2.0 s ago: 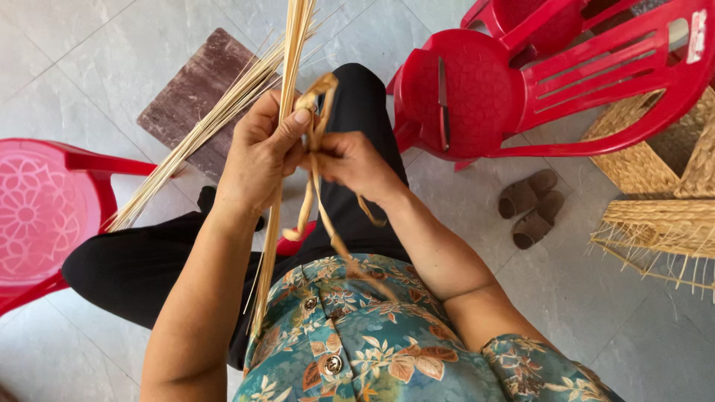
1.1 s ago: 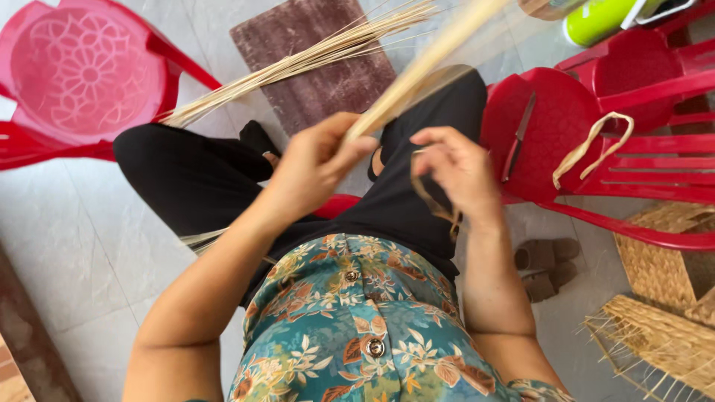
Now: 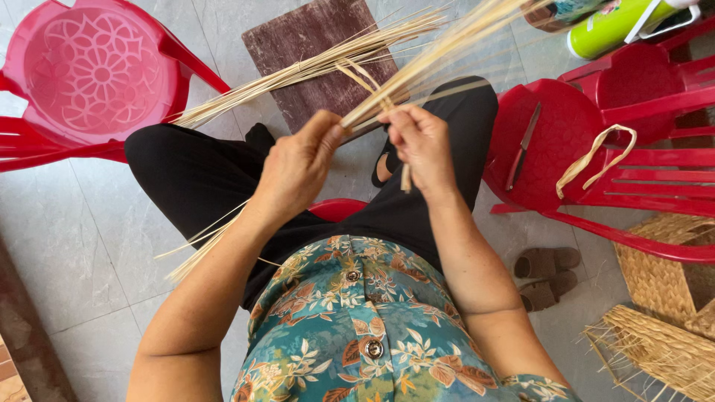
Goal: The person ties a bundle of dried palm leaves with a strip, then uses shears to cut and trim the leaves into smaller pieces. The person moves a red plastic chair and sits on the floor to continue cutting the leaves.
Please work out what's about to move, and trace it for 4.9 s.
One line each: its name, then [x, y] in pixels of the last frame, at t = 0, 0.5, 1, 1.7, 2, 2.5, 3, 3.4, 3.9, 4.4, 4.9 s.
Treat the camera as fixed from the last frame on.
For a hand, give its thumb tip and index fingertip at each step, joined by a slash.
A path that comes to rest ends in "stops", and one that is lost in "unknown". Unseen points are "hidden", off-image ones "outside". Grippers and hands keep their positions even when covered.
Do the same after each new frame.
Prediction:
thin bundle of dried palm leaves: [352, 118] [362, 121] [354, 127] [381, 165] [390, 162] [391, 167] [408, 173] [402, 170] [395, 173] [387, 176] [377, 163]
narrow dried fiber strip: [382, 103] [381, 138] [364, 144] [374, 169] [379, 165] [375, 159] [390, 158] [371, 148] [347, 175] [362, 191] [353, 178]
left hand: [342, 132]/[339, 132] [348, 138]/[361, 99] [352, 133]/[360, 113] [365, 179]/[376, 162] [375, 171]/[378, 165] [365, 163]/[380, 164] [385, 175]/[388, 185] [375, 156]/[379, 173] [375, 178]/[375, 174] [379, 181]/[376, 179] [377, 155]/[369, 153]
right hand: [393, 113]/[382, 118] [373, 127]/[352, 125] [365, 136]/[346, 130] [362, 147]/[372, 163] [378, 150]/[389, 162] [391, 161]/[397, 163] [379, 157]/[385, 150] [390, 160]/[389, 149] [384, 195]/[393, 183] [385, 168]/[377, 164] [383, 157]/[375, 148]

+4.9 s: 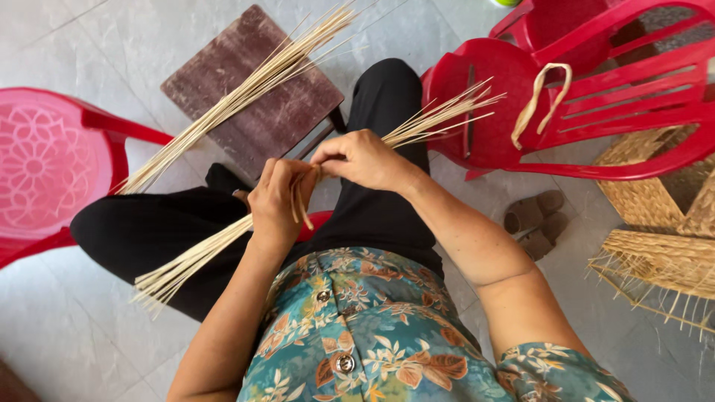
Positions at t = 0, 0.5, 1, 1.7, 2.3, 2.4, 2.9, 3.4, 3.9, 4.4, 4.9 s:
thin bundle of dried palm leaves: [318, 175] [316, 162] [295, 152] [352, 85] [534, 107] [507, 126] [520, 96] stops
thick bundle of dried palm leaves: [227, 106] [227, 106] [227, 106] [227, 106] [227, 106] [227, 106] [227, 106] [227, 106] [232, 110] [286, 62] [304, 36]
narrow dried fiber strip: [302, 195] [301, 170] [283, 165] [345, 86] [451, 114] [462, 117] [505, 128] stops
knife with dark handle: [468, 112] [468, 112] [468, 112] [468, 112] [468, 112] [468, 112] [472, 101] [448, 30] [314, 60] [370, 23] [385, 2]
brown wooden stool: [252, 95] [252, 95] [252, 95] [252, 95] [252, 95] [252, 95] [252, 95] [252, 95] [251, 100] [307, 50] [320, 31]
left hand: [313, 168]/[303, 169] [306, 175]/[294, 174] [280, 173]/[276, 168] [319, 174]/[320, 186] [331, 187]/[330, 177] [327, 189]/[326, 179] [253, 162]/[244, 147] [200, 137]/[221, 160] [191, 131]/[208, 135] [250, 80]/[260, 87] [268, 50]/[276, 62]
right hand: [322, 168]/[312, 161] [331, 128]/[335, 132] [333, 114]/[328, 99] [350, 91]/[328, 98] [531, 87]/[527, 96] [501, 119]/[513, 115] [465, 126]/[477, 111] [433, 58]/[435, 61] [326, 92]/[324, 90] [368, 54]/[366, 54] [388, 29]/[383, 30]

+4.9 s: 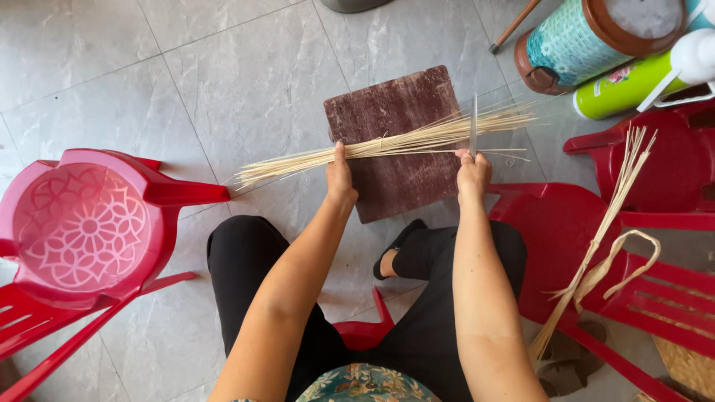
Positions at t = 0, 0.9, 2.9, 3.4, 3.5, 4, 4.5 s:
thick bundle of dried palm leaves: [380, 146] [405, 128] stops
knife with dark handle: [473, 136] [414, 139] [429, 135] [438, 149] [439, 146] [450, 143] [471, 120]
brown wooden stool: [397, 143] [416, 135] stops
left hand: [338, 142]/[342, 146] [326, 205]/[326, 194] unknown
right hand: [466, 152]/[460, 150] [410, 162]/[423, 135] [431, 150]/[432, 140] [457, 153]/[457, 142] [460, 154]/[461, 143] [432, 174]/[443, 155] [434, 166]/[435, 150]

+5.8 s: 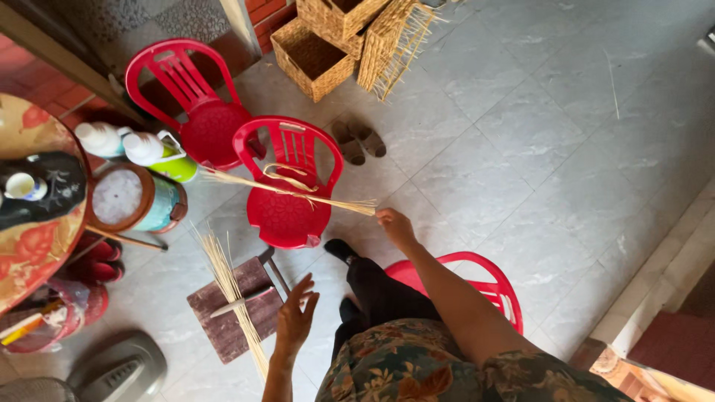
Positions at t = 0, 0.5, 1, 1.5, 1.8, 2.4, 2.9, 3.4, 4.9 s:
left hand: [316, 296]/[308, 277] [371, 275]/[370, 258] [440, 51]/[443, 20] outside outside outside outside outside outside
right hand: [378, 219]/[375, 214] [434, 199]/[426, 193] outside outside outside outside outside outside outside

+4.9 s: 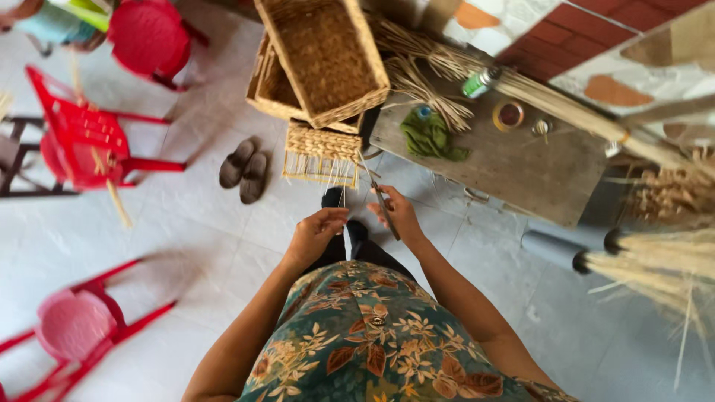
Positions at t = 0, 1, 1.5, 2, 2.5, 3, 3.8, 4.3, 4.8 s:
large metal shears: [380, 198] [169, 330] [98, 375] outside outside outside outside outside outside
red plastic chair: [76, 324] [76, 324] [76, 324] [76, 324] [76, 324] [74, 319] [84, 292] [105, 278] [100, 280]
left hand: [340, 223]/[344, 211] [198, 352]/[197, 335] outside/[131, 386] outside/[43, 391] outside outside [36, 353]/[45, 354] [72, 337]/[94, 344] outside
right hand: [370, 207]/[375, 193] [184, 337]/[175, 315] [108, 379]/[109, 359] [16, 369]/[20, 354] outside outside outside outside outside

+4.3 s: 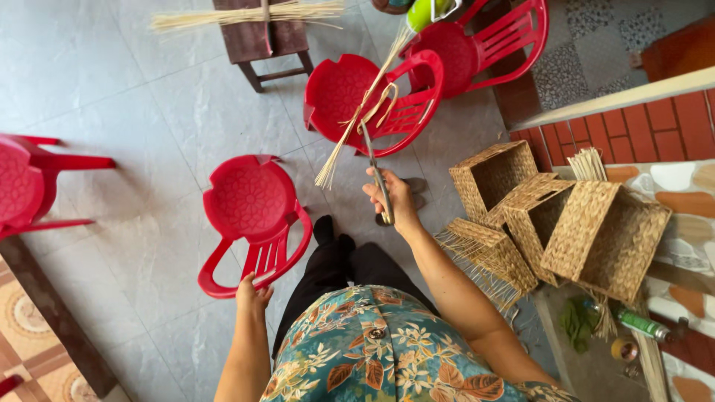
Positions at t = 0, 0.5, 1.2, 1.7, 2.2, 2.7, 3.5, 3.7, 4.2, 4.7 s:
large metal shears: [377, 175] [489, 87] [553, 24] [539, 31] outside [557, 37] [316, 263] [212, 239] outside outside
red plastic chair: [445, 58] [445, 58] [443, 60] [438, 64] [502, 63] [563, 22] [170, 187] [142, 192] [100, 217] [32, 181]
left hand: [252, 266]/[248, 278] [328, 144]/[327, 131] [444, 81]/[442, 76] [432, 96]/[429, 91] [401, 122]/[398, 111] [373, 256]/[370, 236] [222, 382]/[211, 358] outside outside outside
right hand: [365, 188]/[368, 174] [473, 95]/[480, 86] [539, 27]/[557, 25] [526, 35]/[546, 25] [574, 21]/[592, 5] [688, 89]/outside [202, 264]/[124, 196] [96, 230]/[77, 190] outside outside

